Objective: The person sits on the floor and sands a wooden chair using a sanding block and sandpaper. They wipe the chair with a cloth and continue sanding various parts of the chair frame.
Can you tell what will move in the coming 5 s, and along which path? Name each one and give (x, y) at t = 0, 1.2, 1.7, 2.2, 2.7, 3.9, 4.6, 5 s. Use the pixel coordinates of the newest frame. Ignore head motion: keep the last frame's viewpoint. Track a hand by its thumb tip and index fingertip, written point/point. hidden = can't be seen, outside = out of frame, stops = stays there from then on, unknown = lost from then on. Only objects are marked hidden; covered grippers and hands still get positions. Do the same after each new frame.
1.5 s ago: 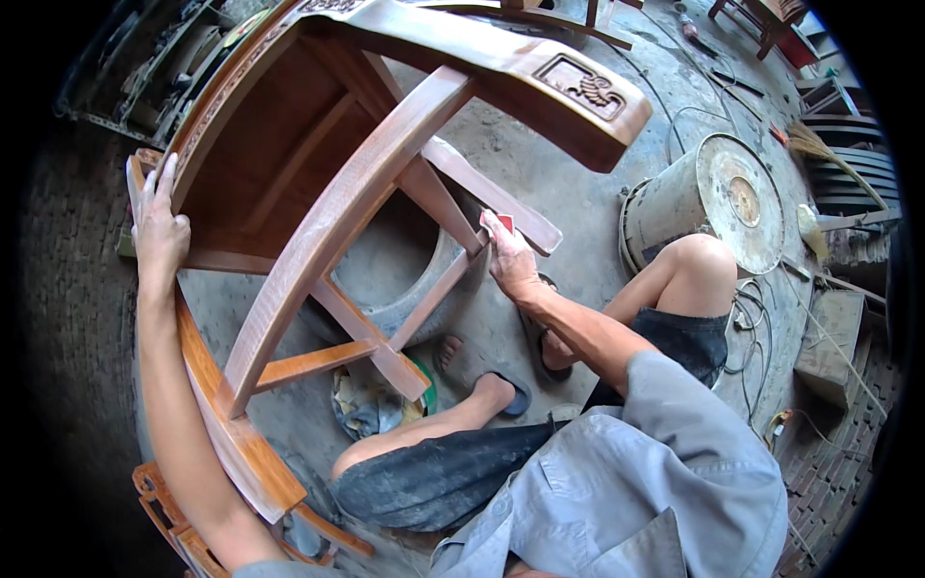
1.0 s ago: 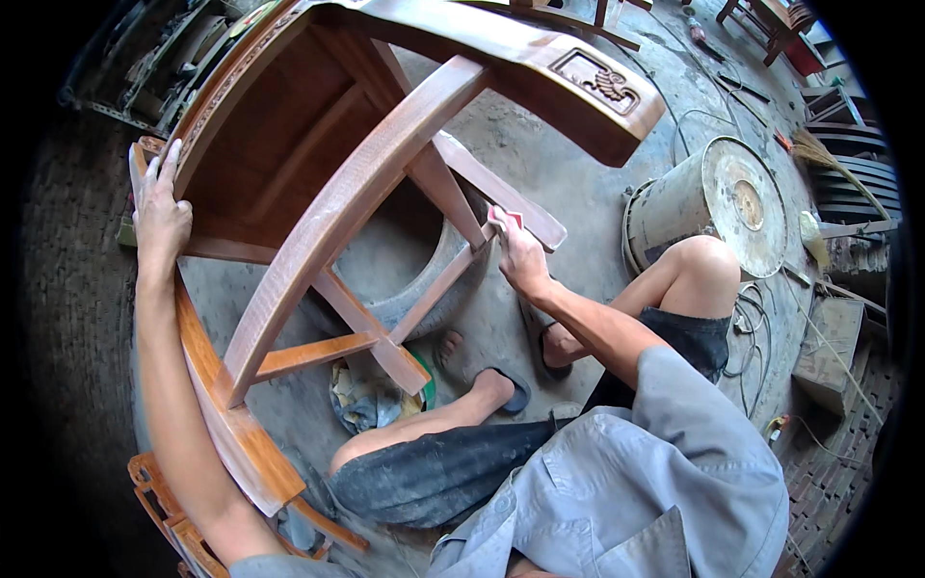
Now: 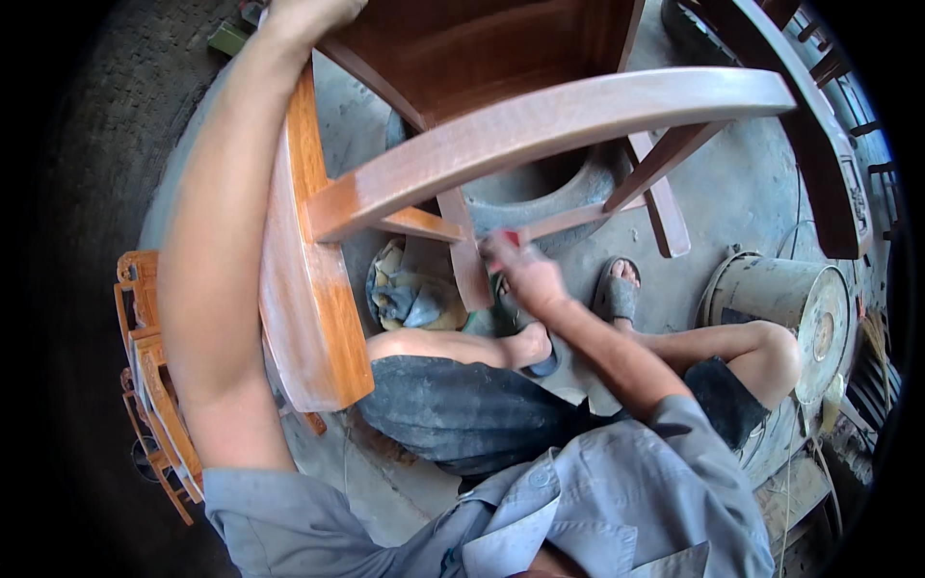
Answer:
carved wooden chair: (499, 108) (503, 121) (488, 90) (476, 68) (472, 38) (535, 64) stops
red sanding block: (504, 243) (479, 276) (488, 313) (793, 334) (770, 353) hidden hidden hidden
right hand: (515, 269)/(497, 238) (490, 291)/(470, 272) (503, 325)/(482, 309) (792, 347)/(801, 338) (760, 376)/(769, 361) (752, 380)/(754, 356) (759, 367)/(764, 340) (755, 375)/(760, 346)

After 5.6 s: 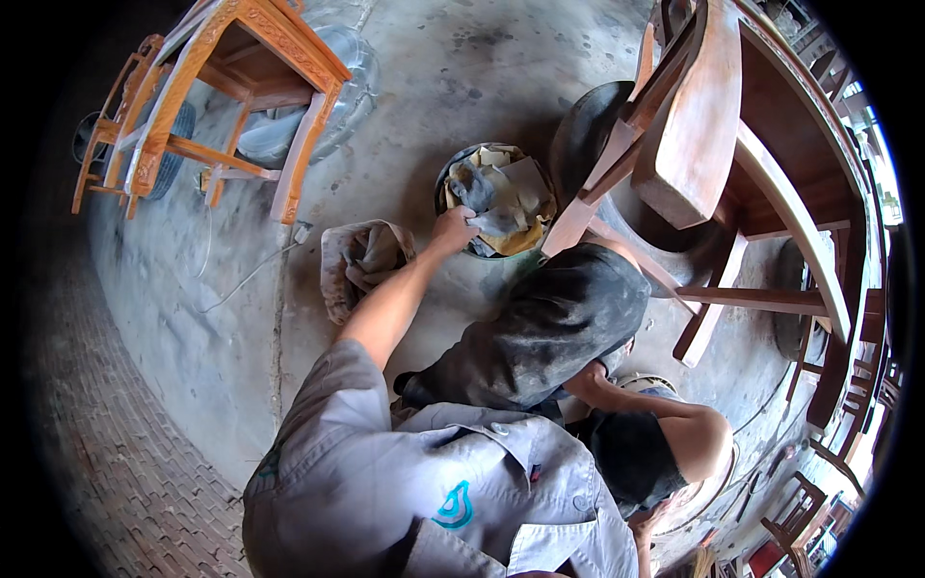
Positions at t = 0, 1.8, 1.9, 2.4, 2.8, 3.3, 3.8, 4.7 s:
carved wooden chair: (752, 188) (747, 188) (746, 196) (750, 186) (761, 176) (756, 170) (750, 168) (760, 166)
pale sandpaper sheet: (488, 223) (760, 230) (755, 230) (758, 160) (732, 189) (724, 219) (715, 206) (734, 233)
large white paint bucket: (653, 397) (653, 397) (653, 397) (653, 397) (653, 397) (653, 397) (653, 397) (642, 452)
small white lidded bucket: hidden (717, 408) (717, 408) (578, 476) (508, 496) (688, 552) (770, 353) (785, 270)
left hand: (478, 230)/(470, 217) (757, 229)/(754, 217) (753, 227)/(750, 213) (762, 176)/(751, 158) (742, 186)/(733, 172) (723, 210)/(720, 198) (719, 203)/(714, 188) (723, 240)/(725, 226)
right hand: (649, 503)/(668, 491) (636, 496)/(667, 476) (628, 503)/(656, 482) (502, 400)/(504, 401) (432, 503)/(441, 508) (617, 566)/(603, 574) (748, 363)/(732, 364) (697, 452)/(694, 443)

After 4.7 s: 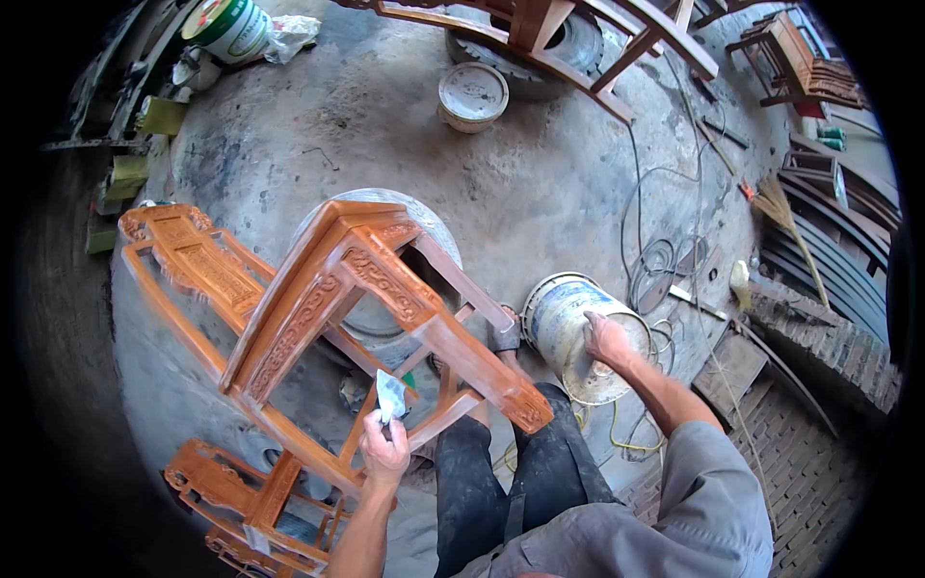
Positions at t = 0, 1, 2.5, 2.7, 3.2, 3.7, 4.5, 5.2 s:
carved wooden chair: (340, 311) (336, 327) (361, 362) (367, 360) (346, 365) (346, 365) (346, 365) (322, 314)
pale sandpaper sheet: (390, 394) (399, 372) (388, 400) (381, 398) (444, 441) (505, 455) (513, 434) (377, 462)
left hand: (393, 422)/(385, 414) (412, 393)/(402, 385) (390, 414)/(379, 412) (375, 408)/(368, 407) (435, 471)/(428, 458) (550, 459)/(536, 462) (524, 474)/(486, 431) (384, 467)/(360, 464)
right hand: (587, 331)/(584, 318) (612, 421)/(610, 417) (563, 224)/(545, 217) (550, 209)/(538, 208) (561, 313)/(542, 317) (510, 439)/(504, 431) (518, 424)/(534, 413) (265, 241)/(232, 218)

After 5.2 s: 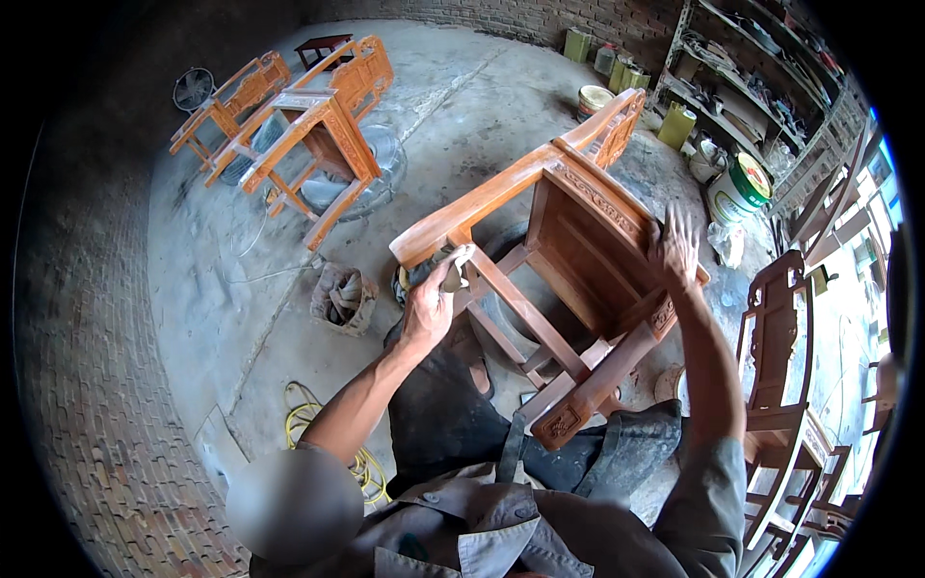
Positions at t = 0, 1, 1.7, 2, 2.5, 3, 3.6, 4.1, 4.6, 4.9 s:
pale sandpaper sheet: (457, 269) (447, 267) (453, 274) (454, 275) (453, 271) (489, 301) (555, 399) (539, 408) (543, 391) (540, 382)
left hand: (451, 274)/(455, 250) (427, 265)/(453, 233) (439, 271)/(457, 237) (437, 282)/(453, 241) (437, 275)/(460, 240) (500, 314)/(512, 284) (560, 391)/(575, 368) (544, 409)/(560, 387) (544, 398)/(563, 366) (536, 389)/(548, 362)
right hand: (655, 224)/(672, 204) (647, 229)/(654, 225) (649, 227)/(654, 228) unknown

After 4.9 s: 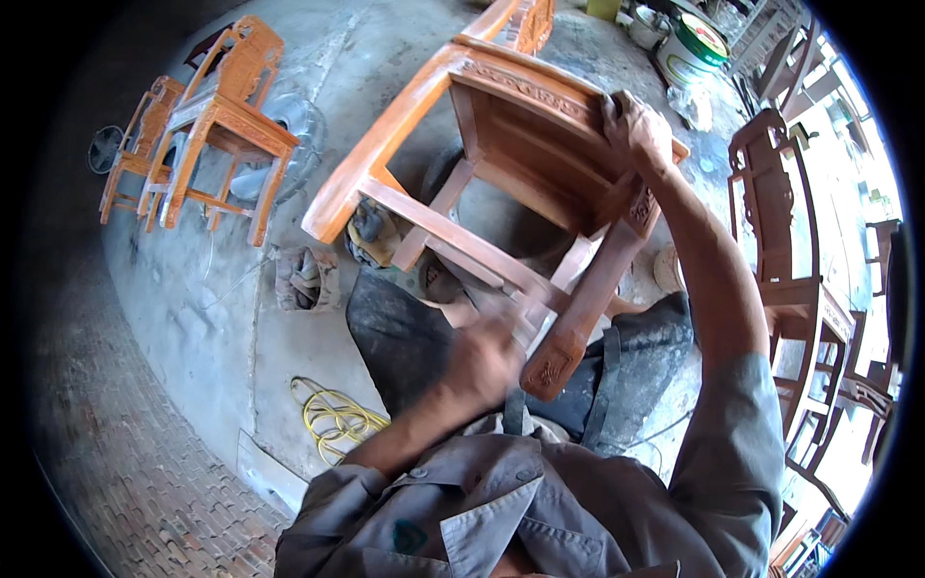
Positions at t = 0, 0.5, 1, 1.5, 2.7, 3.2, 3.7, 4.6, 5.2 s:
pale sandpaper sheet: (523, 318) (497, 266) (389, 197) (440, 247) (372, 224) (372, 219) (428, 236) (360, 230) (388, 180)
left hand: (520, 328)/(527, 292) (501, 286)/(510, 240) (387, 208)/(387, 173) (443, 260)/(433, 226) (368, 215)/(371, 180) (361, 214)/(370, 170) (444, 249)/(444, 214) (355, 229)/(337, 199) (375, 191)/(361, 167)

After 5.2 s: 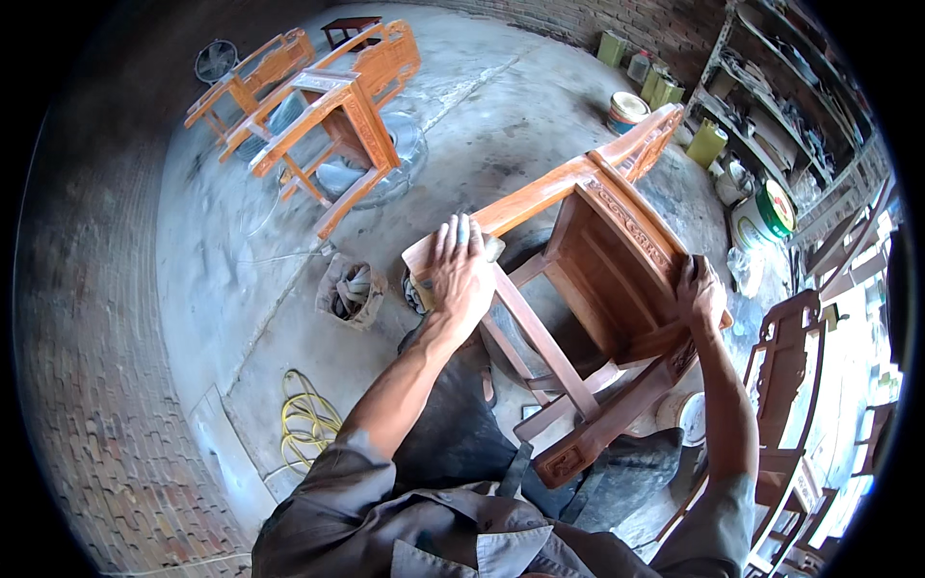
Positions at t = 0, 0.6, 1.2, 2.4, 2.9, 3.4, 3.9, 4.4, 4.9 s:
pale sandpaper sheet: (486, 249) (508, 220) (559, 190) (565, 141) (567, 144) (580, 156) (544, 203) (521, 277) (546, 259)
left hand: (471, 253)/(468, 225) (509, 230)/(507, 206) (560, 204)/(560, 182) (561, 139)/(557, 141) (567, 140)/(569, 150) (581, 160)/(579, 157) (581, 240)/(561, 210) (508, 264)/(490, 236) (493, 235)/(503, 212)
right hand: (690, 260)/(692, 264) (690, 260)/(692, 266) (688, 265)/(691, 269) (680, 262)/(685, 266) (686, 267)/(690, 270) (685, 268)/(690, 272) (687, 263)/(692, 264) (532, 265)/(522, 250) (546, 277)/(532, 243)

